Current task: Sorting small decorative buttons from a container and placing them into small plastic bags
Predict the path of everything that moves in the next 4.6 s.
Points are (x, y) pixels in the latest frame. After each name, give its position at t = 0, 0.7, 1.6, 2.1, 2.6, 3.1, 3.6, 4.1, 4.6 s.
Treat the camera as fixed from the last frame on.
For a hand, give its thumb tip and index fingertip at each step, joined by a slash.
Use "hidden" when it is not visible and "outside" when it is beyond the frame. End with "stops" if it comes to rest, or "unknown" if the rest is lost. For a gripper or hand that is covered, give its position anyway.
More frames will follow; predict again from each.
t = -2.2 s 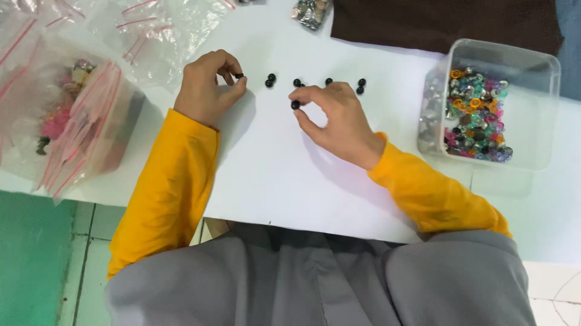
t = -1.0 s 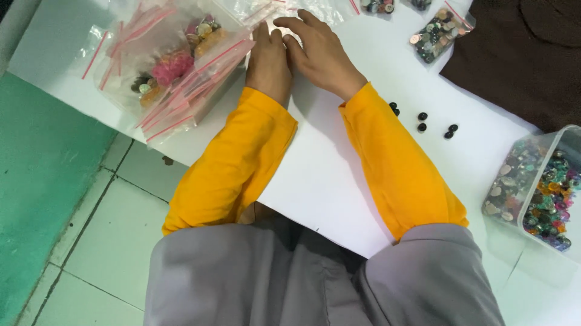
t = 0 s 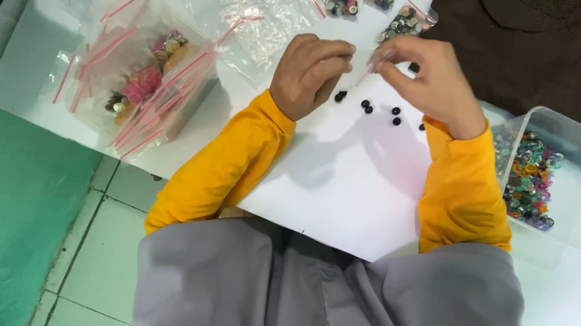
small clear zip bag with red seal: (350, 65) (344, 63) (341, 77) (306, 52) (306, 38) (320, 87) (343, 72) (347, 55) (356, 59)
round black button: hidden hidden hidden hidden hidden (339, 71) (346, 73) (343, 60) (346, 72)
round black button: hidden hidden hidden (322, 80) (331, 74) (341, 66) (355, 71) (353, 60) (354, 72)
left hand: (338, 65)/(345, 67) (369, 86)/(364, 34) (359, 97)/(357, 51) (322, 59)/(315, 25) (299, 22)/(321, 30) (325, 63)/(351, 79) (340, 94)/(349, 81) (333, 68)/(339, 63) (308, 66)/(326, 25)
right hand: (377, 63)/(370, 65) (368, 59)/(370, 70) (353, 62)/(364, 74) (342, 63)/(333, 59) (331, 81)/(321, 78) (349, 61)/(345, 51) (367, 56)/(369, 58) (372, 55)/(373, 58) (385, 53)/(380, 56)

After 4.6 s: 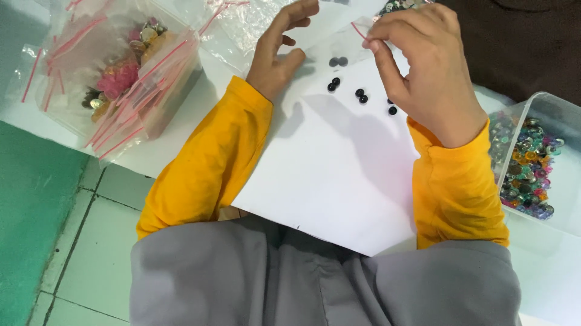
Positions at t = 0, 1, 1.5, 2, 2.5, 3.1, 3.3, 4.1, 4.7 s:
small clear zip bag with red seal: (345, 47) (307, 85) (294, 64) (316, 83) (303, 61) (322, 87) (324, 97) (344, 86) (382, 96)
round black button: (334, 62) (299, 114) (292, 92) (307, 102) hidden hidden hidden hidden hidden
round black button: (342, 62) (307, 109) (301, 86) (315, 97) hidden hidden hidden hidden hidden
pair of black buttons: (333, 84) (333, 84) (331, 86) (337, 63) hidden hidden hidden hidden hidden
pair of black buttons: (361, 96) (361, 96) (361, 96) (361, 96) (361, 96) (376, 60) (340, 86) hidden hidden
pair of black buttons: (392, 107) hidden hidden hidden hidden hidden hidden (396, 95) hidden
left hand: (295, 56)/(313, 10) (308, 45)/(332, 76) (282, 15)/(327, 32) (322, 57)/(341, 72) (293, 24)/(332, 34) (316, 62)/(352, 72) (325, 78)/(350, 90) (334, 54)/(368, 66) (380, 67)/(409, 82)
right hand: (375, 40)/(370, 43) (338, 62)/(344, 38) (334, 90)/(327, 88) (338, 65)/(338, 47) (361, 88)/(363, 69) (370, 62)/(373, 55) (347, 79)/(340, 71) (392, 99)/(390, 92) (441, 88)/(432, 74)

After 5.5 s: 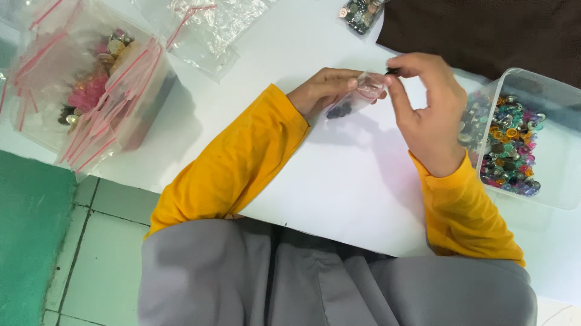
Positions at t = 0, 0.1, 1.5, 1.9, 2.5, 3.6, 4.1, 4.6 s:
small clear zip bag with red seal: (356, 94) (352, 100) (375, 56) (361, 62) (360, 62) (365, 59) (352, 52) (347, 60)
pair of black buttons: (392, 72) (365, 88) hidden hidden hidden hidden hidden hidden
left hand: (357, 83)/(378, 80) (358, 84)/(376, 91) (356, 80)/(357, 68) (355, 90)/(359, 72) (355, 97)/(361, 70) (355, 94)/(354, 73) (340, 83)/(341, 64) (342, 84)/(343, 69)
right hand: (388, 74)/(389, 67) (377, 80)/(373, 72) (371, 82)/(371, 80) (372, 88)/(369, 80) (359, 87)/(367, 79) (362, 76)/(364, 69) (346, 96)/(353, 76) (347, 94)/(350, 80)

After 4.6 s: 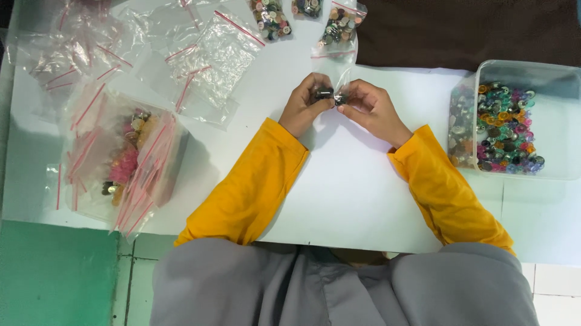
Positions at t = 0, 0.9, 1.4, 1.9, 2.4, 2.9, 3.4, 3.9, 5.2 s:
small clear zip bag with red seal: (332, 77) (345, 79) (357, 87) (359, 86) (360, 85) (362, 82) (355, 85) (359, 81) (344, 79)
left hand: (333, 99)/(330, 85) (337, 92)/(338, 88) (338, 98)/(336, 89) (337, 100)/(339, 94) (337, 98)/(337, 93) (338, 99)/(337, 93) (339, 108)/(338, 97) (344, 109)/(340, 95) (339, 110)/(338, 93)
right hand: (340, 107)/(339, 94) (350, 96)/(347, 92) (348, 101)/(347, 96) (347, 103)/(345, 94) (343, 113)/(343, 96) (345, 108)/(346, 96) (346, 108)/(346, 99) (350, 101)/(348, 98) (353, 101)/(351, 95)

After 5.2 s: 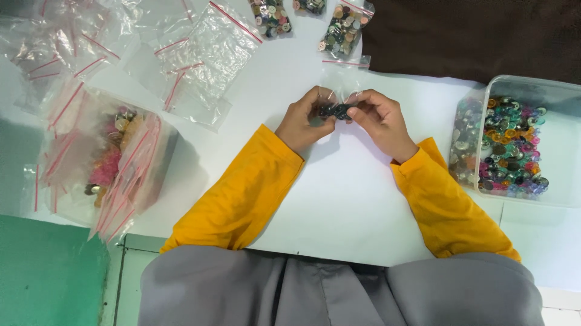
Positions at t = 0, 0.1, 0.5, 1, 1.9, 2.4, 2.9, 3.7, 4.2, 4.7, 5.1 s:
left hand: (335, 119)/(335, 101) (334, 119)/(334, 103) (337, 112)/(334, 99) (334, 114)/(334, 100) (340, 116)/(336, 100) (341, 124)/(337, 109) (344, 127)/(337, 110) (346, 128)/(337, 110) (346, 126)/(338, 107) (343, 123)/(337, 106) (339, 118)/(336, 102)
right hand: (350, 111)/(348, 105) (349, 111)/(347, 106) (359, 102)/(355, 97) (347, 115)/(350, 101) (351, 112)/(351, 99) (346, 117)/(346, 104) (346, 114)/(347, 104) (350, 114)/(348, 104) (350, 111)/(350, 102) stops

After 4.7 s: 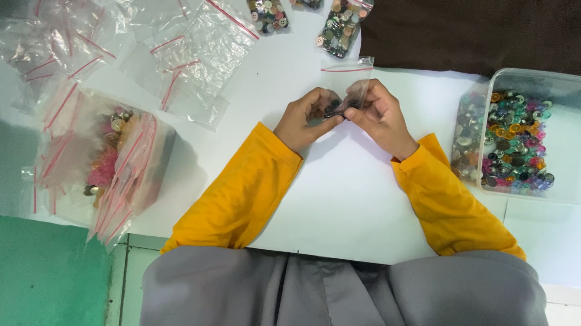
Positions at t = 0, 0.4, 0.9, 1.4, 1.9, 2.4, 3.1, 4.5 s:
left hand: (341, 120)/(335, 103) (337, 115)/(334, 98) (340, 118)/(336, 100) (335, 103)/(330, 101) (341, 119)/(337, 102) (339, 120)/(337, 107) (340, 121)/(333, 114) (341, 116)/(336, 98)
right hand: (348, 109)/(351, 92) (351, 107)/(353, 92) (352, 100)/(350, 102) (354, 100)/(350, 99) (351, 106)/(348, 101) (347, 114)/(346, 107) (344, 112)/(350, 103) (347, 105)/(353, 98)

